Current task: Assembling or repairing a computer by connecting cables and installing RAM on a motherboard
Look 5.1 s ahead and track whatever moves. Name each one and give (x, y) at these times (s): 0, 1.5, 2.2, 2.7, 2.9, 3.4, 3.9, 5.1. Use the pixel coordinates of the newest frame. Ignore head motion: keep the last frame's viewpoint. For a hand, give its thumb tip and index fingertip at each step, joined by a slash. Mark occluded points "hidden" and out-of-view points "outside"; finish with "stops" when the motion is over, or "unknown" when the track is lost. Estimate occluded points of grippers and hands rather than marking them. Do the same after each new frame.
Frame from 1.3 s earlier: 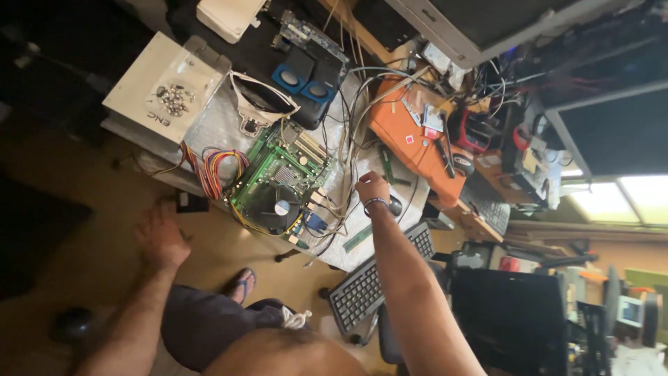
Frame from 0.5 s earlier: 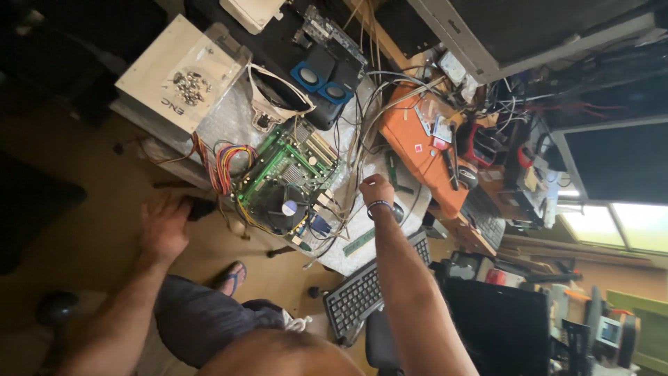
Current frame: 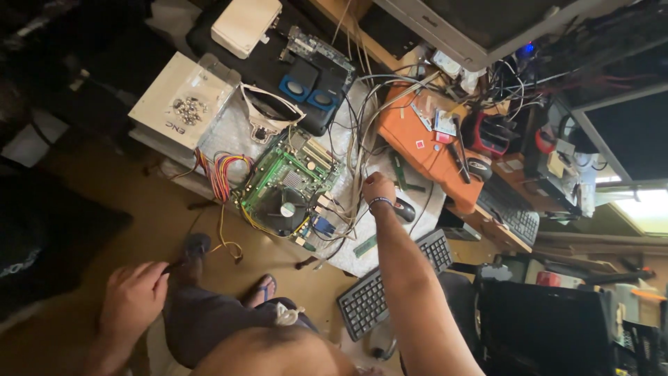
black hard drive: (164, 272) (169, 267) (164, 267) (156, 261) (155, 256) (157, 251) stops
left hand: (163, 274)/(166, 265) (157, 275)/(160, 262) (155, 272)/(157, 262) (149, 266)/(152, 258) (147, 262)/(150, 256) (144, 260)/(148, 252) (132, 261)/(138, 254) (139, 253)/(150, 244)
right hand: (368, 183)/(366, 182) (368, 184)/(366, 184) (376, 195)/(378, 194) (295, 262)/(295, 258) (275, 273)/(277, 270) (298, 257)/(298, 254) (366, 191)/(371, 185) (404, 190)/(394, 187)

